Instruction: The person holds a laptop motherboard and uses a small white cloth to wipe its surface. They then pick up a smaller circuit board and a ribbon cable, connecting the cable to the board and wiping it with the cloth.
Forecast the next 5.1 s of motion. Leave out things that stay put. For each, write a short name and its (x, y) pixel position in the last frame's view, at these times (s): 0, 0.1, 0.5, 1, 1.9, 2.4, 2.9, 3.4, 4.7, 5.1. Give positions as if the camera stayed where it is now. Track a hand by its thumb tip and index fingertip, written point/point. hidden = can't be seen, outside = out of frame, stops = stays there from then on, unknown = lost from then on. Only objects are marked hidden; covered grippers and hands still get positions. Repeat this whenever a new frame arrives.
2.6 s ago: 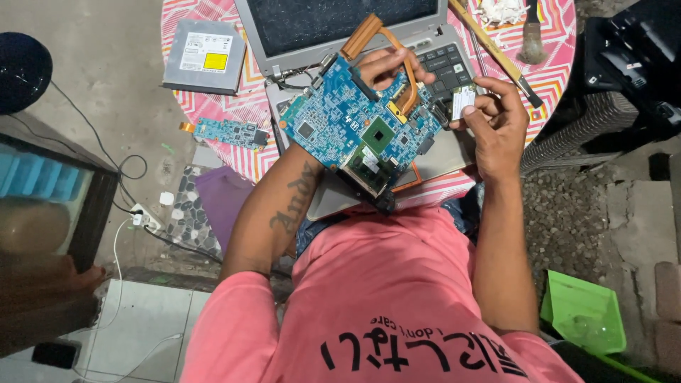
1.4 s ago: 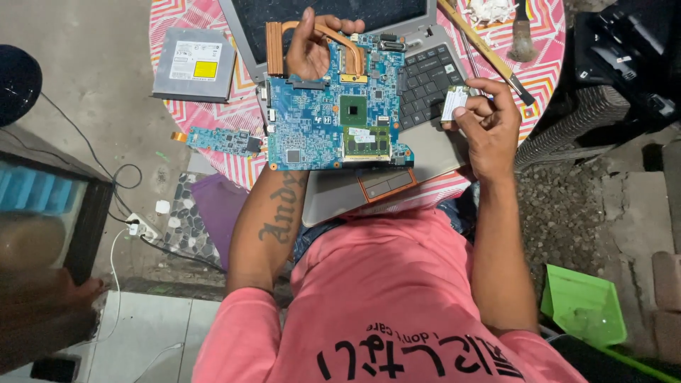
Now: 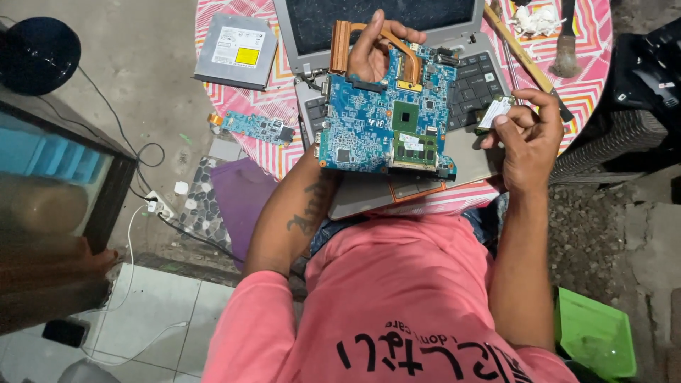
blue laptop motherboard with copper heat pipe: (389, 115) (392, 117) (422, 141) (419, 131) (440, 119) (430, 119) (436, 123) (433, 115) stops
small wireless card with white label: (494, 114) (494, 114) (502, 112) (495, 95) (529, 96) (511, 98) (544, 99) (533, 110) (510, 106) (441, 125)
narrow blue circuit board with orange ribbon: (255, 128) (255, 128) (255, 128) (255, 128) (255, 128) (255, 128) (255, 128) (269, 130) (401, 138) (408, 135)
left hand: (373, 26)/(405, 30) (374, 23)/(408, 36) (412, 46)/(427, 59) (425, 47)/(424, 57) (410, 51)/(410, 59) (399, 51)/(396, 50) (425, 64)/(430, 51) (266, 140)/(280, 116) (393, 166)/(404, 125) (407, 164)/(422, 138)
right hand: (498, 115)/(517, 98) (499, 115)/(515, 95) (505, 111)/(508, 115) (481, 121)/(499, 85) (503, 117)/(535, 92) (502, 108)/(515, 88) (553, 107)/(547, 96) (550, 112)/(532, 108) (499, 123)/(510, 102) (446, 138)/(461, 113)

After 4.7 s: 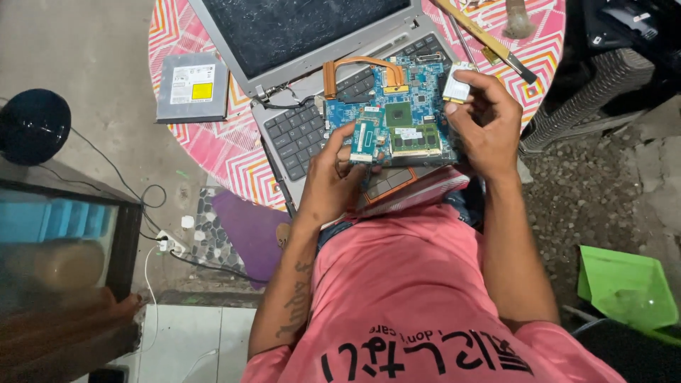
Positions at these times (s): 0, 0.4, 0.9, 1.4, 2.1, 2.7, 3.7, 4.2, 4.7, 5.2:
small wireless card with white label: (458, 83) (390, 119) (385, 137) (374, 145) (372, 147) (367, 150) (367, 152) (365, 152) (366, 152) (358, 151)
left hand: (358, 167)/(359, 125) (367, 164)/(375, 135) (362, 167)/(370, 141) (363, 170)/(372, 144) (369, 167)/(374, 151) (368, 162)/(368, 154) (348, 163)/(366, 159) (358, 160)/(371, 159) (350, 155)/(370, 167) (358, 156)/(369, 161)
right hand: (450, 103)/(457, 79) (397, 131)/(408, 102) (388, 145)/(397, 118) (385, 142)/(386, 129) (383, 142)/(380, 130) (384, 148)/(388, 118) (379, 150)/(378, 140) (377, 155)/(373, 145) (377, 155)/(371, 144) (376, 152)/(366, 142)

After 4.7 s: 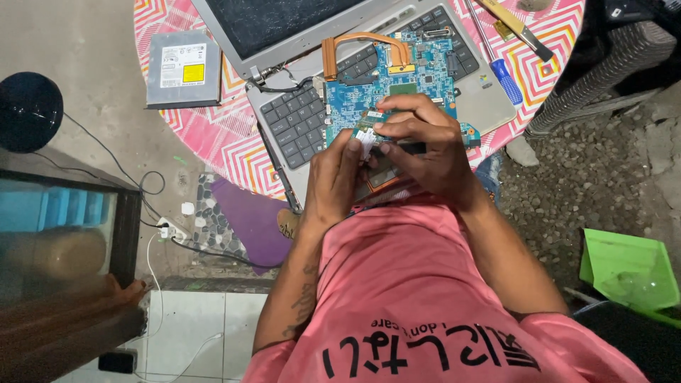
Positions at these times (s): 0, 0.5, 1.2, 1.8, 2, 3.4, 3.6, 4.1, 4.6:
small wireless card with white label: (367, 139) (359, 138) (342, 135) (339, 137) (338, 133) (338, 140) (336, 140) (343, 137) (343, 139)
narrow blue circuit board with orange ribbon: (368, 131) (360, 132) (343, 131) (340, 136) (338, 133) (337, 139) (336, 139) (343, 134) (344, 132)
left hand: (351, 142)/(371, 155) (359, 143)/(371, 148) (342, 136)/(357, 123) (312, 136)/(351, 114) (302, 142)/(348, 116) (309, 136)/(347, 115) (314, 138)/(346, 115) (340, 132)/(363, 127) (339, 136)/(356, 128)
right hand: (379, 142)/(373, 130) (378, 139)/(368, 129) (346, 117)/(335, 106) (347, 116)/(339, 92) (354, 121)/(340, 106) (347, 129)/(335, 122) (346, 129)/(334, 123) (352, 128)/(345, 115) (357, 129)/(354, 104)

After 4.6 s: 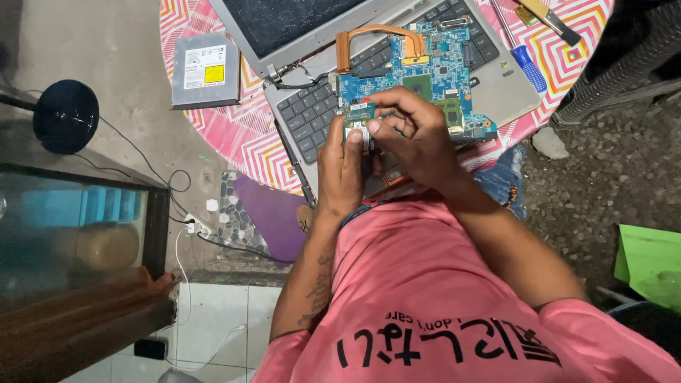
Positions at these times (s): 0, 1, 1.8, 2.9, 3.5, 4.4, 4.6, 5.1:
small wireless card with white label: (358, 134) (353, 138) (367, 136) (373, 136) (282, 115) (254, 118) stops
narrow blue circuit board with orange ribbon: (359, 128) (354, 132) (368, 133) (374, 131) (286, 119) (261, 126) stops
left hand: (354, 131)/(371, 123) (364, 140)/(369, 123) (380, 147)/(365, 116) (381, 144)/(377, 128) (289, 123)/(268, 99) (231, 120)/(230, 121) (215, 125)/(226, 128) (193, 134)/(226, 124)
right hand: (371, 124)/(369, 99) (410, 111)/(403, 98) (424, 125)/(424, 127) stops

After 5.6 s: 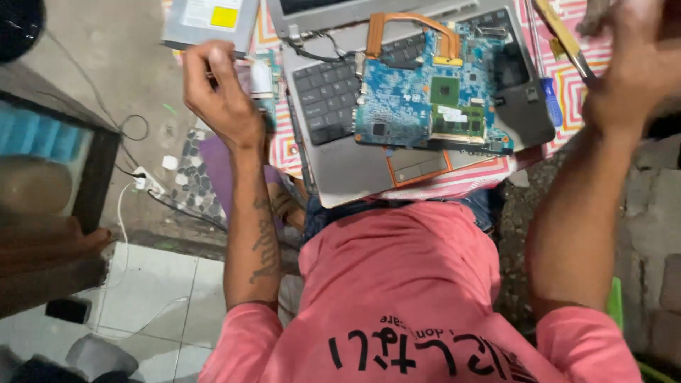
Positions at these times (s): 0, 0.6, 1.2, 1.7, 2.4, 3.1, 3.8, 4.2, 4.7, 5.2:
blue laptop motherboard with copper heat pipe: (431, 90) (439, 83) (435, 96) (433, 95) (434, 94) (427, 115) (418, 105) (411, 129) (437, 37) (428, 24)
left hand: (212, 54)/(231, 54) (499, 100)/(499, 76) (486, 86)/(488, 80) (488, 98)/(496, 83) (495, 61)/(495, 56) (461, 92)/(487, 69) (480, 141)/(479, 91) (474, 151)/(476, 112) outside outside
right hand: (610, 14)/(600, 37) (509, 19)/(509, 26) (491, 20)/(497, 19) outside/(505, 3) outside outside outside outside outside outside/(604, 1)

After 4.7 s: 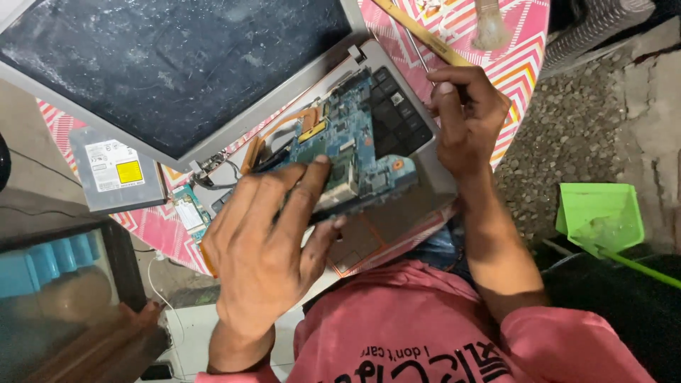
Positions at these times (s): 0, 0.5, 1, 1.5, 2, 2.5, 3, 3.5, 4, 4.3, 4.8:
blue laptop motherboard with copper heat pipe: (325, 154) (314, 140) (344, 181) (348, 182) (367, 167) stops
small wireless card with white label: (189, 215) (189, 215) (189, 215) (189, 215) (189, 215) (189, 223) (206, 210) hidden hidden hidden hidden
narrow blue circuit board with orange ribbon: (191, 216) (191, 216) (191, 216) (191, 216) (191, 216) (194, 223) (217, 214) (238, 193) (265, 185) (270, 185) (272, 183)
short amber ribbon cable: (462, 77) (462, 77) (462, 77) (462, 77) (462, 77) (462, 77) (472, 91) (374, 190) (357, 188) stops
left hand: (342, 215)/(324, 160) (311, 205)/(294, 153) (406, 227)/(386, 194) (406, 226)/(392, 195) (203, 252)/(169, 244) (196, 235)/(184, 249) (216, 229)/(208, 233) (187, 197)/(248, 160) (210, 192)/(275, 147) (219, 187)/(286, 147) (220, 184)/(280, 151)
right hand: (447, 81)/(432, 80) (485, 73)/(474, 70) (516, 152)/(516, 145) (474, 87)/(467, 69) (457, 101)/(457, 82) (465, 95)/(466, 67) (463, 94)/(472, 85) (387, 189)/(392, 177) (363, 188)/(367, 182) stops

